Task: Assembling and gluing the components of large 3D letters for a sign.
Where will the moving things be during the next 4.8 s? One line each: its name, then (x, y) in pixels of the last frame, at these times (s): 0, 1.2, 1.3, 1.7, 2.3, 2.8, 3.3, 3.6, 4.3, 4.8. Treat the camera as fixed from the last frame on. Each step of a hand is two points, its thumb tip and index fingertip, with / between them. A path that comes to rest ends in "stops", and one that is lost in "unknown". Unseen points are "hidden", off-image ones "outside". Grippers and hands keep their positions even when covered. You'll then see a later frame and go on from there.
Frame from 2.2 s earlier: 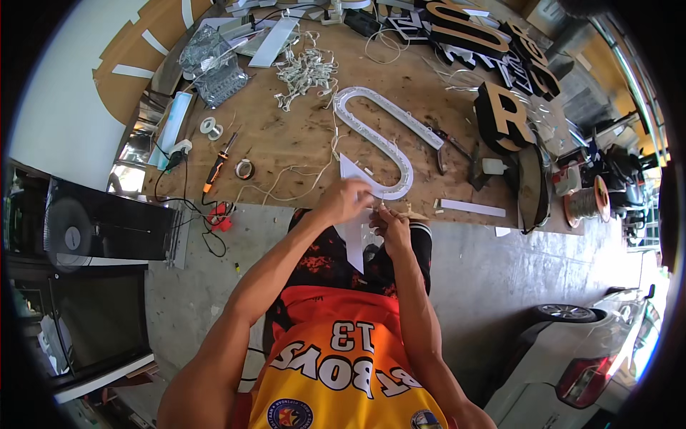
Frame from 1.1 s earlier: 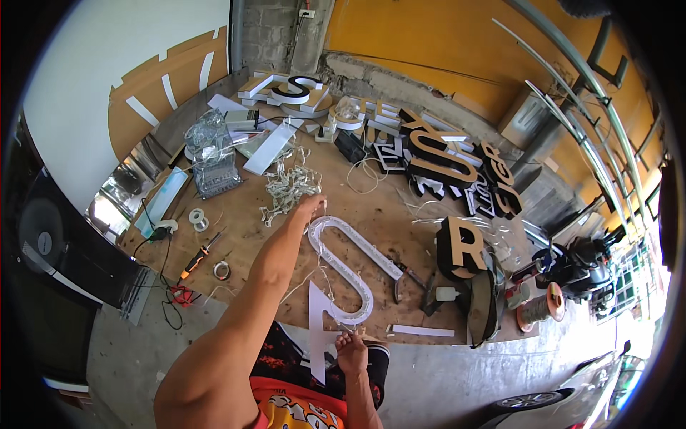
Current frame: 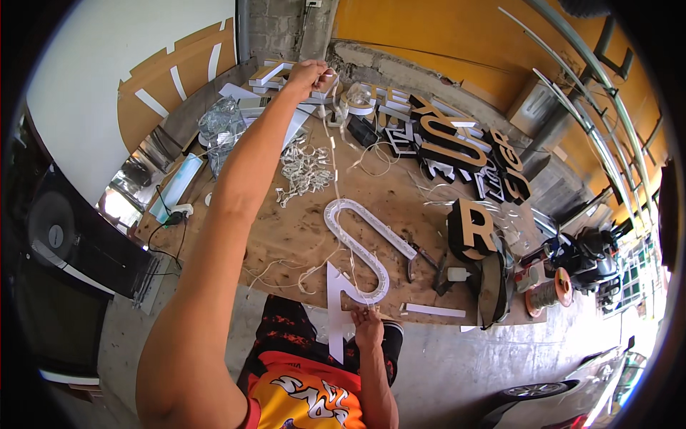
string of white LED modules: (333, 156) (306, 242) (305, 242) (304, 243) (302, 249) stops
left hand: (327, 68)/(330, 70) (321, 279)/(320, 273) (313, 292)/(312, 287) (322, 222)/(318, 215) (350, 307)/(347, 307) (346, 300)/(344, 298) (345, 291)/(344, 286) (353, 288)/(355, 287) stops
right hand: (372, 310)/(367, 307) (383, 306)/(375, 306) (382, 306)/(374, 306) (371, 305)/(365, 306) (357, 306)/(350, 311) (367, 327)/(367, 331) (368, 299)/(368, 290) stops

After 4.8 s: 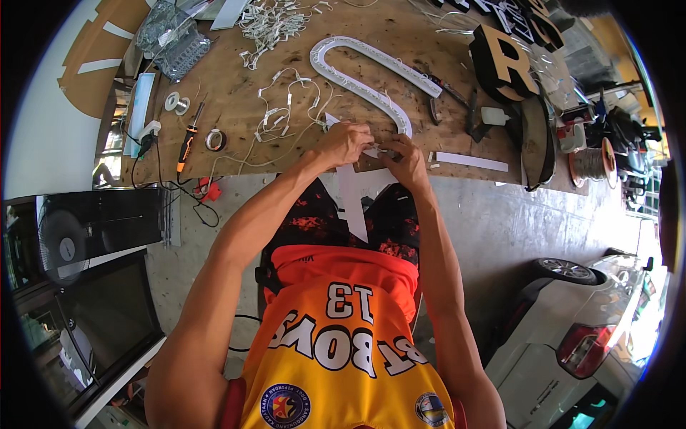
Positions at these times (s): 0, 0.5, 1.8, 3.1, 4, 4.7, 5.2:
string of white LED modules: (287, 110) (286, 109) (274, 103) (339, 5) stops
left hand: (365, 147)/(368, 144) (366, 147)/(369, 144) (346, 142)/(340, 137) outside outside outside outside
right hand: (383, 156)/(383, 145) (381, 155)/(382, 145) (389, 143)/(388, 137) (388, 140)/(396, 136) stops

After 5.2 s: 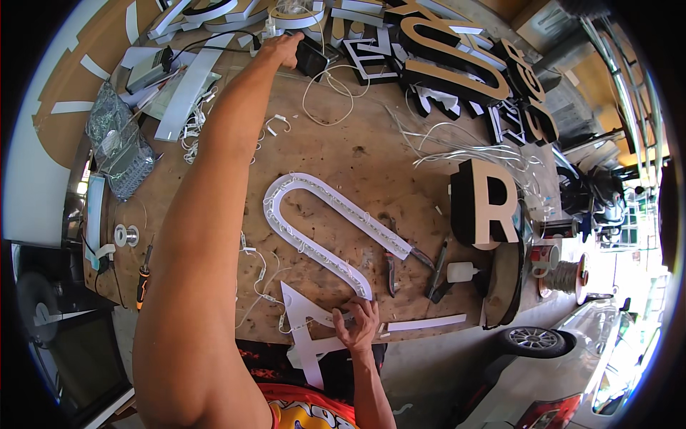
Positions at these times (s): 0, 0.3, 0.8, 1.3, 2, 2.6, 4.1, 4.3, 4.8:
string of white LED modules: (263, 289) (263, 289) (263, 289) (263, 289) (241, 354) (237, 386) (228, 370) stops
left hand: (286, 66)/(301, 38) (284, 65)/(298, 37) (284, 63)/(299, 37) (281, 60)/(289, 36) (302, 317)/(302, 307) (298, 326)/(295, 325) (308, 301)/(309, 300) stops
right hand: (336, 311)/(346, 307) (336, 311)/(345, 308) (336, 311)/(345, 308) (334, 312)/(340, 307) (353, 307)/(352, 300) (309, 319)/(303, 324) (328, 310)/(331, 301) stops

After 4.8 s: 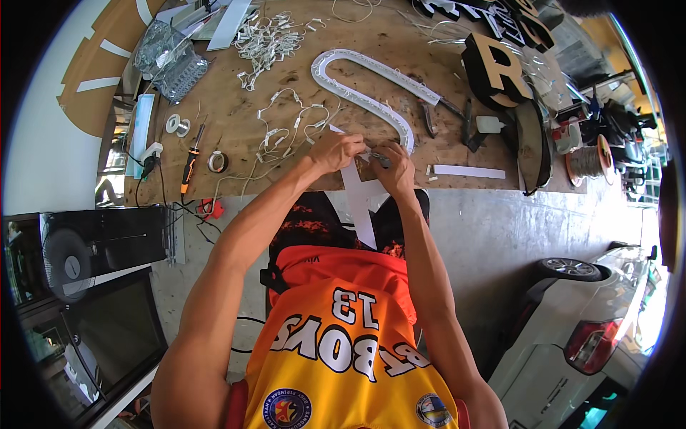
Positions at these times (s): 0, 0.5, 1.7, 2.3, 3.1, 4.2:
left hand: (354, 151)/(360, 151) (354, 153)/(361, 150) (359, 177)/(359, 175) (349, 149)/(348, 148) (359, 153)/(359, 155) (351, 150)/(352, 150)
right hand: (375, 161)/(377, 150) (372, 157)/(373, 153) (366, 170)/(359, 182) (378, 164)/(379, 154) (380, 161)/(381, 151) (374, 155)/(373, 152)

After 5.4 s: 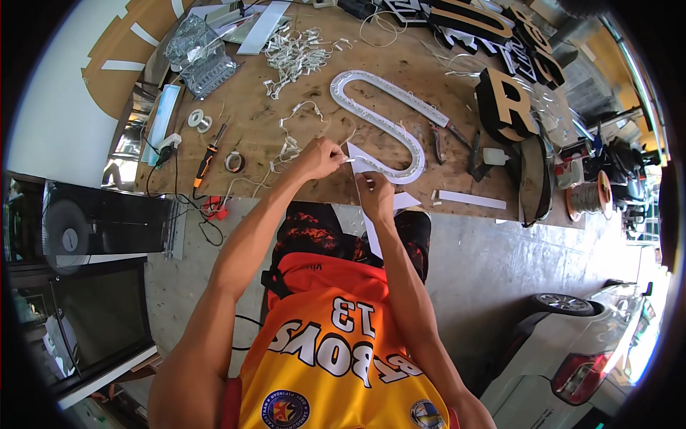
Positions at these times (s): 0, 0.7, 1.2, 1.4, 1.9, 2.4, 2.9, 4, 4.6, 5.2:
left hand: (343, 161)/(340, 161) (343, 155)/(340, 155) (345, 150)/(349, 149) (345, 150)/(349, 150) (344, 151)/(347, 152) (352, 154)/(349, 155) (355, 153)/(351, 154) (352, 153)/(354, 152) (345, 143)/(346, 138) (345, 152)/(340, 153)
right hand: (359, 174)/(364, 174) (355, 191)/(356, 196) (380, 168)/(381, 159) (370, 165)/(374, 152) (361, 163)/(365, 152) (366, 164)/(368, 155) (368, 164)/(369, 156) unknown

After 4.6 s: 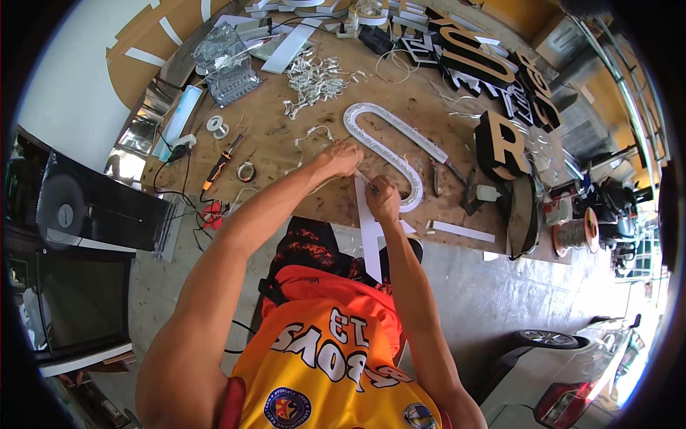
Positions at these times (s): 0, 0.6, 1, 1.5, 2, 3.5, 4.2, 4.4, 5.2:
white S-shaped sign letter panel: (391, 156) (391, 156) (391, 156) (391, 156) (391, 156) (397, 193) stops
string of white LED modules: (311, 148) (310, 148) (310, 148) (304, 152) (306, 153) (306, 159) (305, 162) stops
left hand: (351, 167)/(352, 162) (351, 176)/(345, 176) (351, 178)/(346, 180) (350, 176)/(346, 177) (356, 178)/(352, 183) (346, 169)/(345, 169) (358, 169)/(353, 171) stops
right hand: (369, 187)/(371, 183) (360, 176)/(354, 176) (359, 181)/(356, 181) (360, 174)/(353, 180) (365, 177)/(358, 182) (353, 206)/(365, 196) (353, 210)/(365, 198) (354, 206)/(365, 198) (369, 166)/(367, 168)

